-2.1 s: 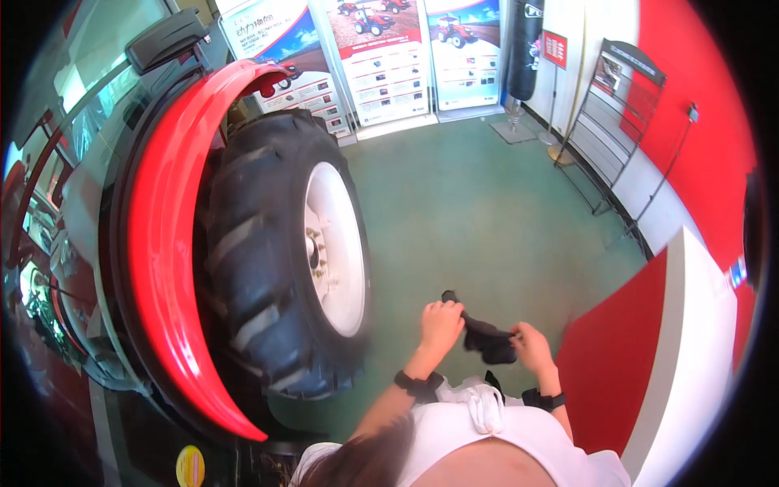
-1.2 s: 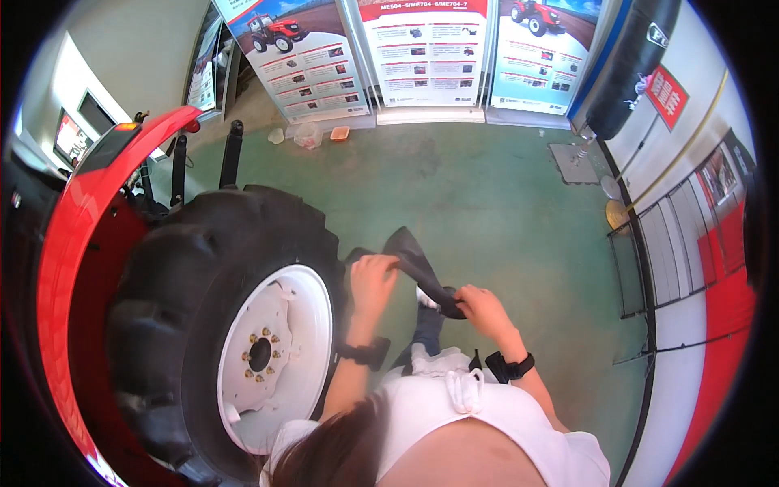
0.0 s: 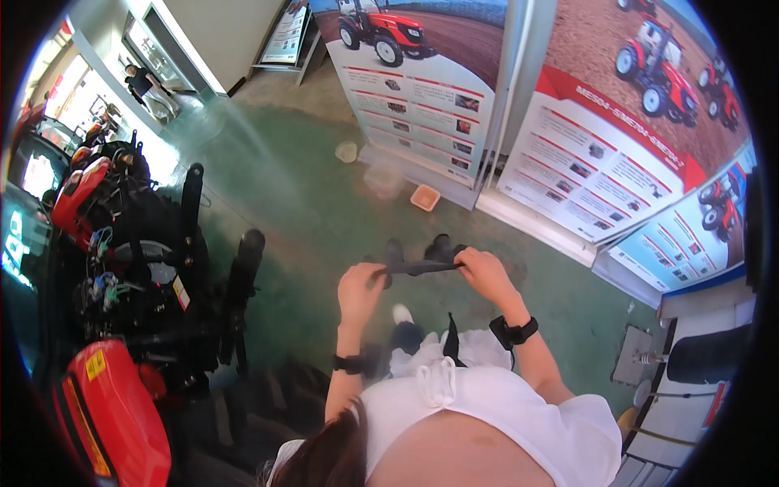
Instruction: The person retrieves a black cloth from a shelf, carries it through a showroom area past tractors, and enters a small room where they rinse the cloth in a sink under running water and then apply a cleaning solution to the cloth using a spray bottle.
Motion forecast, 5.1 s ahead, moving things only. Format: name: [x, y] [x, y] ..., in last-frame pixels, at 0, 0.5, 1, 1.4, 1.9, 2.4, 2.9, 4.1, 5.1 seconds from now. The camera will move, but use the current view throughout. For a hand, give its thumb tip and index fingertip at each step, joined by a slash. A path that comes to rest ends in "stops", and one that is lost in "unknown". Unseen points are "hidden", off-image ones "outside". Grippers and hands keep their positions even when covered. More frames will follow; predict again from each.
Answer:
black cloth: [422, 262] [413, 225] [326, 176] [274, 150] [314, 93] [329, 61] [362, 44] [458, 26] [539, 45]
left hand: [385, 281]/[385, 274] [381, 212]/[382, 206] [305, 183]/[306, 180] [251, 164]/[249, 162] [285, 103]/[287, 101] [307, 66]/[308, 64] [355, 38]/[357, 37] [449, 23]/[450, 23] [533, 50]/[540, 50]
right hand: [461, 273]/[460, 267] [449, 228]/[450, 222] [353, 157]/[354, 155] [291, 143]/[290, 142] [322, 99]/[324, 97] [339, 64]/[341, 62] [375, 46]/[377, 45] [466, 26]/[468, 26] [536, 37]/[539, 39]

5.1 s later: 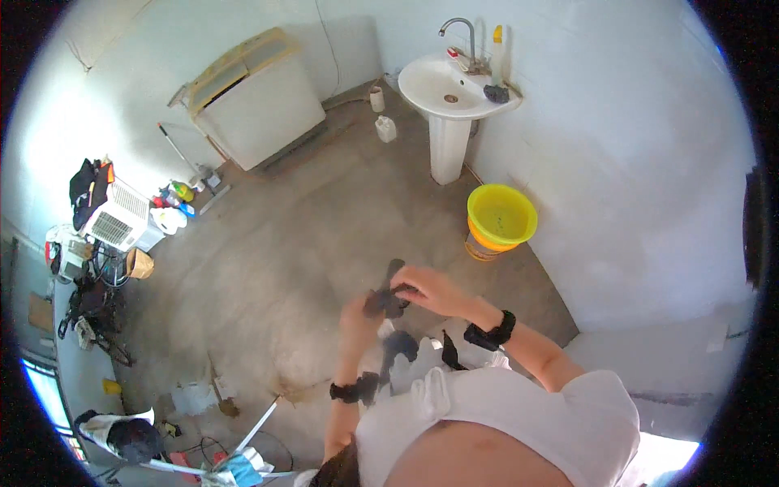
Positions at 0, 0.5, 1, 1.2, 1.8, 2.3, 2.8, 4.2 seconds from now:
black cloth: [386, 295] [357, 172] [381, 94] [407, 91] [446, 136] [452, 135] [449, 138] [451, 124]
metal faucet handle: [480, 66] [480, 66] [480, 66] [487, 74] [500, 108] [508, 118] [509, 123] [515, 106]
left hand: [382, 313]/[372, 298] [349, 182]/[342, 170] [368, 89]/[365, 81] [400, 82]/[398, 78] [452, 132]/[454, 132] [459, 130]/[464, 129] [455, 131]/[457, 130] [438, 115]/[433, 118]
right hand: [403, 298]/[400, 289] [463, 181]/[466, 166] [501, 111]/[508, 111] [508, 114]/[515, 111] [514, 146]/[516, 153] [500, 147]/[508, 146] [507, 139]/[508, 146] [461, 115]/[472, 125]

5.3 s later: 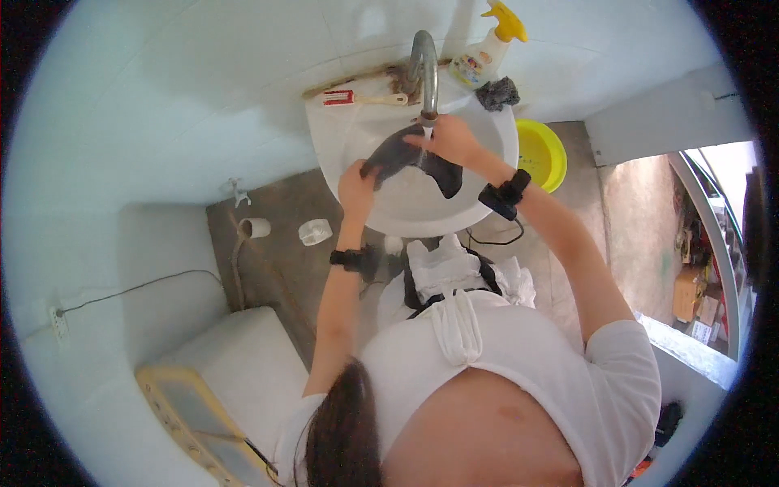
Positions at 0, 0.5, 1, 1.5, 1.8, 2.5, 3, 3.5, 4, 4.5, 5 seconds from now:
black cloth: [411, 156] [407, 180] [424, 201] [440, 208] [441, 203] [430, 188] [431, 173] [420, 154] [449, 143] [451, 149] [393, 149]
left hand: [378, 167]/[370, 169] [387, 188]/[406, 179] [401, 180]/[423, 177] [423, 179]/[430, 182] [421, 178]/[425, 180] [423, 185]/[414, 182] [418, 172]/[408, 161] [413, 145]/[395, 134] [433, 148]/[416, 137] [426, 140]/[415, 130] [355, 137]/[349, 133]
right hand: [407, 143]/[420, 125] [390, 185]/[404, 178] [428, 184]/[434, 173] [439, 182]/[441, 186] [436, 180]/[439, 182] [438, 164]/[440, 162] [433, 135]/[438, 134] [434, 135]/[434, 123] [468, 123]/[467, 110] [474, 125]/[478, 117] [403, 134]/[410, 130]

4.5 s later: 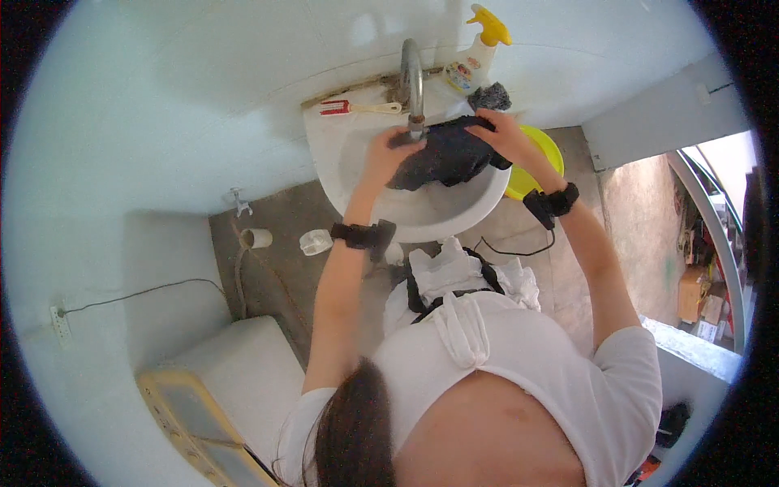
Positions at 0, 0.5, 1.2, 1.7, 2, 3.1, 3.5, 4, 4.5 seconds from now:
black cloth: [447, 153] [389, 155] [405, 162] [417, 195] [435, 186] [434, 200] [436, 204] [407, 216] [408, 221]
left hand: [422, 146]/[411, 137] [352, 143]/[347, 140] [370, 159]/[381, 156] [396, 185]/[402, 177] [396, 175]/[414, 170] [416, 180]/[415, 183] [414, 187]/[416, 190] [382, 210]/[387, 211] [383, 213]/[390, 216]
right hand: [468, 129]/[473, 122] [399, 140]/[407, 136] [400, 158]/[402, 140] [445, 216]/[433, 207] [457, 166]/[451, 163] [422, 180]/[430, 179] [421, 180]/[416, 187] [436, 185]/[432, 177] [427, 178]/[424, 163]

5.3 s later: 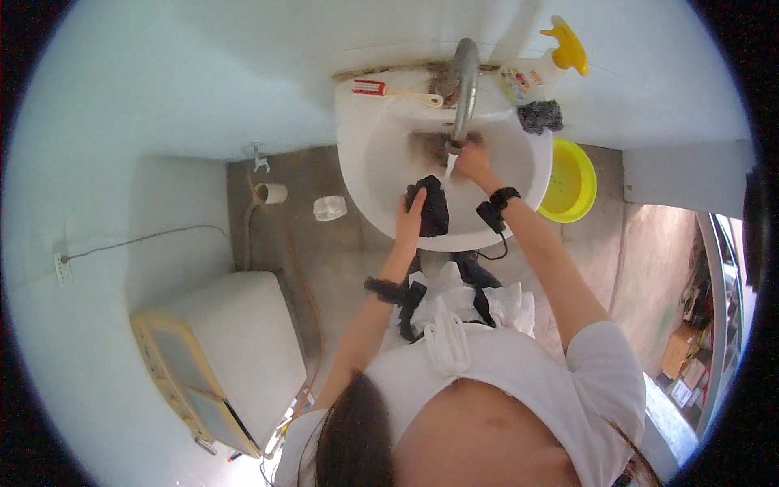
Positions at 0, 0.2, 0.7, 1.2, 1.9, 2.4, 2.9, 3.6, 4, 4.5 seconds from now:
black cloth: [431, 206] [440, 192] [458, 173] [442, 166] [447, 171] [449, 174] [439, 167] [458, 185] [450, 186] [463, 180]
left hand: [418, 190]/[420, 198] [422, 176]/[426, 182] [442, 174]/[434, 155] [443, 169]/[427, 143] [426, 182]/[412, 164] [415, 169]/[409, 165] [410, 176]/[407, 176] [439, 155]/[460, 158] [432, 158]/[429, 159] [456, 165]/[445, 162]
right hand: [453, 156]/[466, 139] [446, 174]/[440, 179] [479, 162]/[478, 160] [458, 152]/[450, 151] [469, 144]/[471, 137] [479, 190]/[481, 159] [453, 154]/[453, 151] [463, 151]/[464, 140] [443, 162]/[451, 147] [459, 162]/[460, 164]

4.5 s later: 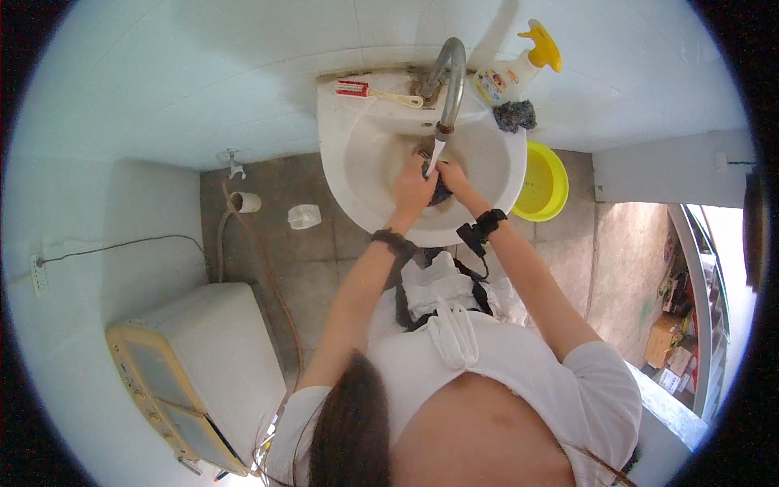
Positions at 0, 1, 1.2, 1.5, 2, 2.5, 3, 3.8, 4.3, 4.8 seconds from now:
black cloth: [437, 184] [412, 183] [413, 176] [432, 176] [433, 155] [436, 164] [416, 164] [429, 182] [414, 194] [430, 198]
left hand: [431, 167]/[420, 165] [403, 176]/[390, 159] [393, 183]/[385, 167] [417, 181]/[409, 151] [415, 154]/[419, 144] [398, 152]/[399, 146] [392, 170]/[391, 170] [410, 161]/[428, 162] [400, 165]/[407, 172] [417, 176]/[408, 178]
right hand: [432, 167]/[433, 169] [421, 178]/[422, 178] [420, 163]/[417, 155] [414, 166]/[410, 159] [452, 145]/[459, 132] [434, 138]/[437, 128] [413, 138]/[407, 134] [436, 159]/[437, 151] [403, 174]/[422, 155] [419, 183]/[421, 177]

